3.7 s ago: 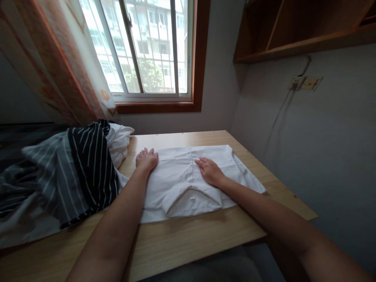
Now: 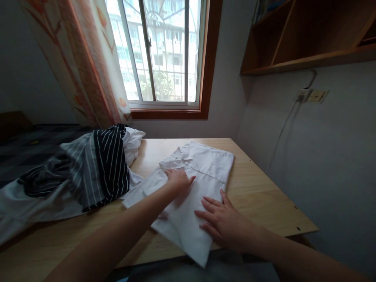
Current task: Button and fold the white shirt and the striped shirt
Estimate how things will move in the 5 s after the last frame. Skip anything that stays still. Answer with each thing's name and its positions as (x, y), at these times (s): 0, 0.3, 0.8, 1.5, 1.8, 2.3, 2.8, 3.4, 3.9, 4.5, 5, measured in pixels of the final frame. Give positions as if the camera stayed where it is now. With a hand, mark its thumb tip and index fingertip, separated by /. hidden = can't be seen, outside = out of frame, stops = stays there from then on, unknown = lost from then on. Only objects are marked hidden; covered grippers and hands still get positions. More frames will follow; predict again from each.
white collared shirt: (193, 177) (199, 179) (205, 175) (206, 177) (207, 172) (210, 163) (215, 154) (213, 149) stops
left hand: (195, 176)/(182, 175) (197, 178)/(187, 168) (197, 176)/(194, 166) (174, 171)/(171, 163) (176, 171)/(175, 162) (186, 180)/(184, 171) (188, 167)/(188, 160) (186, 173)/(187, 165) stops
right hand: (201, 225)/(195, 215) (209, 187)/(202, 182) (224, 172)/(222, 166) (227, 179)/(227, 171) (230, 182)/(228, 173) (230, 168)/(229, 163) (213, 168)/(216, 161) (212, 160)/(216, 155) (211, 158)/(215, 153) unknown

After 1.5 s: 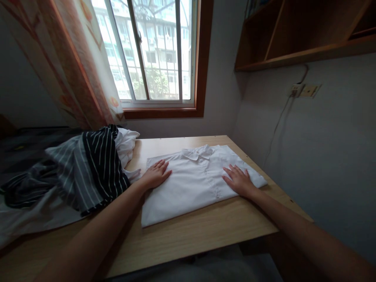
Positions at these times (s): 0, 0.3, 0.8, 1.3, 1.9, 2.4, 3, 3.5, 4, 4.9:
white collared shirt: (203, 175) (204, 171) (207, 161) (212, 153) (210, 148) (208, 146) (208, 146) (208, 146) (208, 146) (201, 154)
left hand: (170, 172)/(167, 164) (173, 171)/(172, 163) (183, 180)/(181, 171) (185, 167)/(185, 159) (183, 172)/(183, 165) (183, 173)/(184, 166) (183, 174)/(184, 167) (183, 173)/(184, 167) (183, 174)/(184, 167) (167, 161)/(168, 154)
right hand: (224, 177)/(224, 169) (227, 179)/(225, 171) (227, 166)/(226, 161) (210, 167)/(213, 159) (209, 159)/(212, 153) (208, 156)/(211, 151) unknown

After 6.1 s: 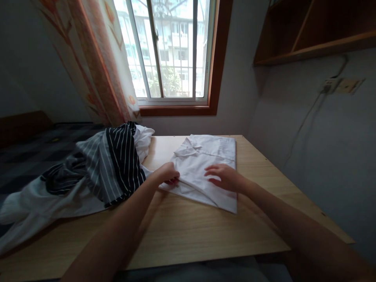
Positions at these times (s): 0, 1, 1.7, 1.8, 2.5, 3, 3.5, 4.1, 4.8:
left hand: (180, 178)/(180, 175) (176, 192)/(179, 191) (200, 184)/(194, 189) (200, 184)/(194, 188) (210, 196)/(214, 193) (225, 206)/(222, 192) (238, 222)/(237, 202) (249, 221)/(247, 201) (248, 220)/(250, 197)
right hand: (211, 181)/(206, 178) (226, 195)/(229, 198) (210, 184)/(211, 183) (208, 185)/(211, 187) (217, 168)/(219, 172) (223, 166)/(224, 168) (221, 169)/(222, 173) (221, 170)/(223, 173) (251, 196)/(250, 199)

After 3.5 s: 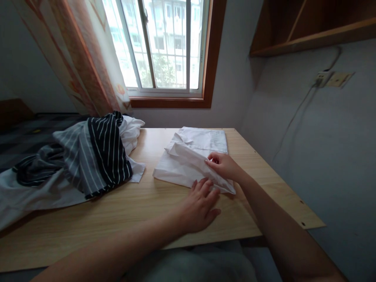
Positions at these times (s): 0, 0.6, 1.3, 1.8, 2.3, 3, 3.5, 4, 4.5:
left hand: (220, 211)/(221, 193) (231, 210)/(230, 192) (229, 209)/(234, 188) (232, 209)/(234, 194) (229, 210)/(234, 194) (170, 191)/(176, 179) (171, 167)/(165, 175) (169, 172)/(164, 177) (169, 173)/(165, 177)
right hand: (207, 161)/(208, 165) (207, 162)/(209, 165) (234, 187)/(233, 190) (236, 194)/(234, 197) (202, 184)/(197, 173) (197, 176)/(190, 169) (200, 190)/(185, 181) (218, 197)/(214, 190) (222, 196)/(220, 197)

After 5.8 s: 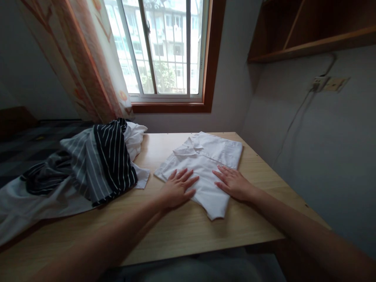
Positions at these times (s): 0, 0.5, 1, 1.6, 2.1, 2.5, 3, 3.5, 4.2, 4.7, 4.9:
white collared shirt: (203, 165) (202, 171) (193, 171) stops
left hand: (194, 190)/(198, 178) (181, 179)/(179, 170) (166, 175)/(169, 165) (250, 186)/(252, 180) (250, 185)/(249, 185) (244, 175)/(244, 178) (246, 173)/(246, 177) (247, 175)/(248, 177) (252, 182)/(251, 183) (238, 206)/(231, 178) (232, 210)/(228, 184)
right hand: (216, 183)/(213, 172) (198, 209)/(191, 193) (245, 161)/(241, 159) (245, 178)/(251, 180) (243, 173)/(249, 177) (252, 173)/(248, 171) (248, 178)/(244, 177) (244, 181)/(238, 180) (241, 186)/(236, 186) (238, 189)/(236, 190) (240, 190)/(239, 191)

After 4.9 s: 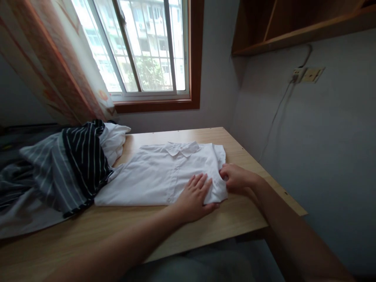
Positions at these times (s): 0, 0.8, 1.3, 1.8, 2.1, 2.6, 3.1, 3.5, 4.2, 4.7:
white collared shirt: (175, 172) (183, 158) (179, 160) stops
left hand: (216, 207)/(212, 181) (164, 167)/(169, 167) (157, 192)/(165, 178) (151, 193)/(168, 179) (152, 195)/(170, 181) (152, 194)/(170, 179) (150, 195)/(169, 180) (155, 196)/(168, 182) (172, 189)/(180, 179) (190, 178)/(191, 178)
right hand: (224, 186)/(223, 186) (166, 194)/(164, 193) (166, 191)/(161, 193) (173, 194)/(178, 193) (175, 187)/(177, 185) (195, 188)/(195, 189) (211, 176)/(214, 178) (217, 174)/(217, 176) (215, 172)/(217, 172) (215, 171)/(216, 169)

